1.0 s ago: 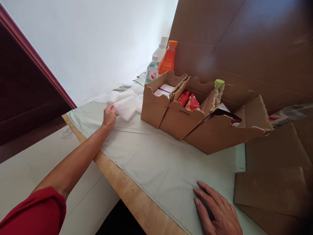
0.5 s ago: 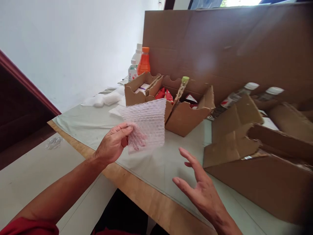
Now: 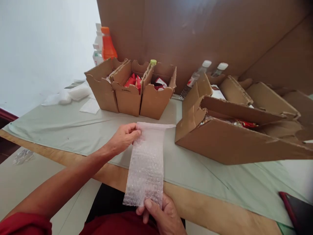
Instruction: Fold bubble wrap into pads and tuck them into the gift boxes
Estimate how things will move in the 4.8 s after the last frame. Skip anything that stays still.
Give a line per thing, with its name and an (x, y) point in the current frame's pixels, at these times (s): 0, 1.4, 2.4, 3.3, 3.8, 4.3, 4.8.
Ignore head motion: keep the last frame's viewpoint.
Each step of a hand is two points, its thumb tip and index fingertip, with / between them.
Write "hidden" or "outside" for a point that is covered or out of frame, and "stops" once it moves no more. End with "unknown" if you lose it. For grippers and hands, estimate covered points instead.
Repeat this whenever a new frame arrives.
short bubble wrap sheet: (146, 164) (148, 154) (149, 156) (178, 179) (233, 196) (308, 148) (252, 147)
cardboard box with cracker packet: (235, 136) (235, 136) (235, 136) (235, 136) (241, 141) (240, 143) (239, 141)
left hand: (141, 131)/(144, 131) (134, 174)/(143, 164) (139, 156)/(142, 150) (168, 172)/(167, 157) (207, 135)/(215, 139) (200, 142)/(215, 144) (201, 140)/(215, 142)
right hand: (144, 198)/(139, 205) (158, 176)/(147, 171) (155, 170)/(151, 163) (189, 186)/(182, 180) (250, 207)/(243, 199) outside (254, 148)/(243, 147)

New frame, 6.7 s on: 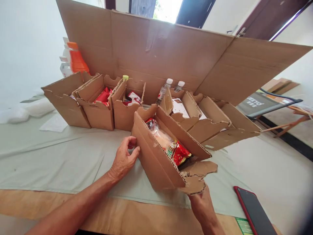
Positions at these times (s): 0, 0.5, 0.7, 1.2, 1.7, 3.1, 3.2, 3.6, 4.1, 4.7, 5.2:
cardboard box with cracker packet: (167, 151) (166, 138) (160, 131) (155, 112) (155, 104) stops
cardboard box with dark red pouch: (128, 106) (128, 106) (128, 106) (128, 106) (128, 106) (126, 105) (126, 105) (124, 130) (158, 160) (172, 145) (175, 144)
left hand: (138, 148)/(137, 141) (142, 150)/(143, 135) (138, 145)/(141, 130) (139, 149)/(137, 132) (160, 167)/(164, 166) (105, 145)/(108, 146) (101, 142)/(105, 144) (83, 135)/(87, 136) (111, 160)/(109, 138) (138, 161)/(135, 141) (137, 163)/(132, 144)
right hand: (179, 177)/(178, 170) (166, 165)/(168, 168) (158, 157)/(164, 159) (155, 128)/(159, 135) (194, 139)/(161, 126) (127, 109)/(126, 105) (128, 108)/(126, 107) (125, 153)/(123, 154) (189, 205)/(192, 178) (184, 165)/(184, 161) (187, 167)/(189, 162)

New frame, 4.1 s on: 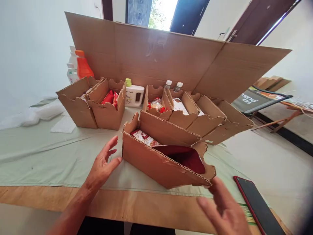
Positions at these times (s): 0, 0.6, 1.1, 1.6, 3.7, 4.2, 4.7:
long bubble wrap sheet: (50, 110) (50, 110) (50, 110) (50, 110) (50, 110) (51, 104) (66, 153)
cardboard box with dark red pouch: (164, 153) (175, 140) (177, 140) (177, 143) (176, 134) stops
left hand: (122, 155)/(118, 137) (145, 156)/(141, 139) (144, 158)/(138, 142) (143, 160)/(138, 148) (71, 141)/(76, 135) (46, 99)/(46, 102) (49, 156)/(55, 155)
right hand: (194, 189)/(195, 167) (187, 157)/(187, 154) (190, 159)/(192, 156) (182, 132)/(174, 131) unknown

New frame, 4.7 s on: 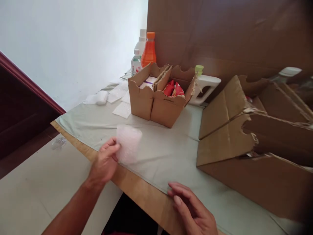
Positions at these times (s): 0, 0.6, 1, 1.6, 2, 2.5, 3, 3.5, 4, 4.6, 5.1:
long bubble wrap sheet: (128, 144) (223, 228) (211, 223) outside (204, 216) (209, 212) (214, 216) (206, 214) (183, 213) (180, 176) (179, 170)
left hand: (119, 143)/(121, 143) (205, 213)/(200, 194) (212, 232)/(211, 218) unknown
right hand: (175, 196)/(170, 188) outside/(225, 213) outside/(244, 211) outside outside (204, 215)/(194, 194) outside outside outside outside/(212, 198) (195, 214)/(187, 199)

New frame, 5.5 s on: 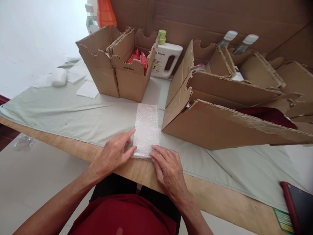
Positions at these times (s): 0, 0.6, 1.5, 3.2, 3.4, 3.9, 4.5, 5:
long bubble wrap sheet: (146, 133) (147, 138) (145, 152) (299, 123) (270, 117) (232, 122) (213, 126) (240, 121)
cardboard box with dark red pouch: (230, 117) (230, 117) (230, 117) (225, 129) (224, 127) (228, 125) (227, 125) (227, 122)
left hand: (132, 146)/(136, 132) (135, 151)/(139, 145) (134, 155)/(140, 146) (184, 132)/(203, 133) (183, 131)/(201, 133) (180, 132)/(199, 132) (184, 130)/(201, 131) (176, 130)/(172, 100)
right hand: (156, 156)/(149, 155) (156, 161)/(151, 156) (156, 160)/(150, 154) (299, 131)/(284, 122) (283, 126)/(265, 124) (263, 124)/(235, 122) (227, 131)/(218, 131) outside

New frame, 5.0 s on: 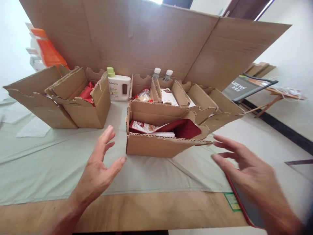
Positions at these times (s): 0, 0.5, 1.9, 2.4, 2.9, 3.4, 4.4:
cardboard box with dark red pouch: (165, 133) (161, 150) (127, 135) (115, 129) (109, 123) (113, 96) (113, 96)
left hand: (123, 154)/(114, 127) (119, 171)/(118, 155) (106, 153)/(99, 133) (92, 137)/(103, 125) (88, 151)/(88, 138) (111, 138)/(102, 121) (72, 175)/(77, 163)
right hand: (211, 152)/(213, 136) (183, 176)/(179, 170) (137, 163)/(137, 154) (129, 161)/(130, 160) (125, 151)/(128, 153) (126, 142)/(123, 138) (87, 110)/(87, 93)

